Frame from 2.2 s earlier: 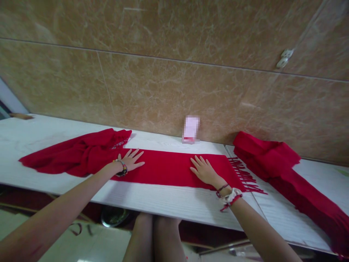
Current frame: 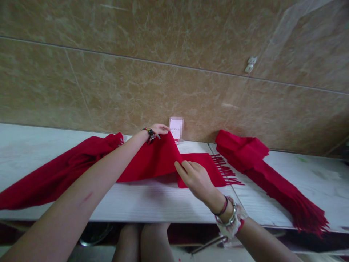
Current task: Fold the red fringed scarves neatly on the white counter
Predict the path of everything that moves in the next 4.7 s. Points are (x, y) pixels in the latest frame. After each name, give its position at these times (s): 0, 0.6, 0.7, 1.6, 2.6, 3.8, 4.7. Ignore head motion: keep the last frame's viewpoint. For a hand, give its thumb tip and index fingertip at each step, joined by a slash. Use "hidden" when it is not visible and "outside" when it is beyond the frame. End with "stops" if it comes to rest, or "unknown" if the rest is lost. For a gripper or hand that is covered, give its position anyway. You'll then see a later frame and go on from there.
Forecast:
red fringed scarf: (150, 162) (186, 171) (188, 172) (164, 162) (163, 165) (158, 167) (158, 167)
left hand: (168, 133)/(170, 131) (204, 148)/(207, 146) (203, 151)/(206, 150) (176, 168)/(189, 165) (197, 166)/(191, 155) (194, 169)/(187, 156) (195, 169)/(187, 156)
right hand: (180, 169)/(175, 165) (225, 175)/(220, 177) (226, 178)/(217, 177) (227, 177)/(216, 170) (200, 156)/(199, 150) unknown

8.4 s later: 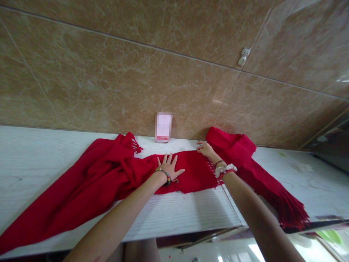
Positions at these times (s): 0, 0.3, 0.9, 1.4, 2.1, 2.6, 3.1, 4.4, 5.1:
red fringed scarf: (142, 170) (142, 170) (142, 170) (142, 170) (143, 170) (143, 169) (143, 169) (158, 174) (132, 166)
right hand: (196, 149)/(195, 144) (199, 153)/(198, 145) (198, 150)/(199, 144) (197, 150)/(197, 145) (196, 163)/(193, 156) (194, 167)/(190, 158) (190, 158)/(187, 151) (187, 162)/(184, 155) (188, 161)/(185, 155)

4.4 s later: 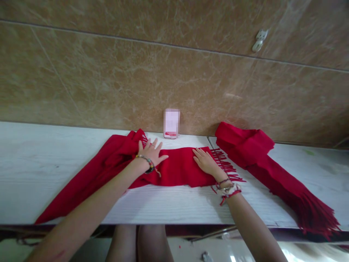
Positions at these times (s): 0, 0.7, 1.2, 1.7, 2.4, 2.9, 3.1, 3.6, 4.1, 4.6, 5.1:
red fringed scarf: (166, 169) (142, 160) (142, 160) (146, 160) (140, 161) (131, 161) (131, 161) (134, 162) (137, 163) stops
left hand: (165, 156)/(160, 143) (84, 127)/(76, 124) (87, 140)/(80, 135) (120, 144)/(117, 135) (41, 131)/(39, 125) unknown
right hand: (194, 158)/(192, 151) (196, 157)/(193, 151) (185, 158)/(181, 151) (167, 175)/(165, 161) (168, 176)/(165, 160) (168, 175)/(164, 160) (169, 174)/(164, 160) (168, 171)/(162, 157) (169, 174)/(165, 170) (170, 176)/(163, 177) (175, 174)/(162, 177)

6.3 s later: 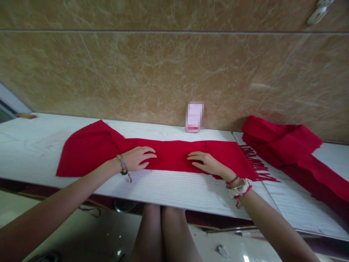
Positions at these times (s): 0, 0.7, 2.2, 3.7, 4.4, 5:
red fringed scarf: (165, 155) (175, 158) (175, 159) (173, 157) stops
left hand: (148, 161)/(156, 157) (175, 145)/(177, 141) (173, 140)/(175, 141) (161, 145)/(162, 144) (158, 140)/(160, 139) (161, 140)/(160, 140)
right hand: (192, 164)/(186, 161) (196, 157)/(195, 147) (198, 158)/(198, 150) stops

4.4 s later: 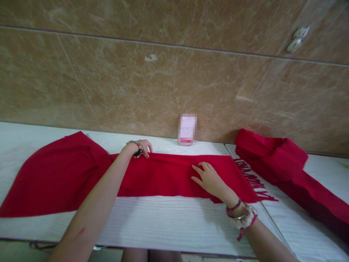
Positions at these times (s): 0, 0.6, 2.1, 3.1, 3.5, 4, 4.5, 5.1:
red fringed scarf: (161, 175) (163, 173) (151, 174) (149, 176) (151, 173) (152, 170) (153, 172) (155, 173)
right hand: (193, 177)/(192, 166) (193, 176)/(192, 166) (192, 176)/(191, 167) (187, 193)/(172, 187) (187, 182)/(179, 180) (188, 181)/(184, 180) (189, 179)/(187, 181) (194, 181)/(189, 181)

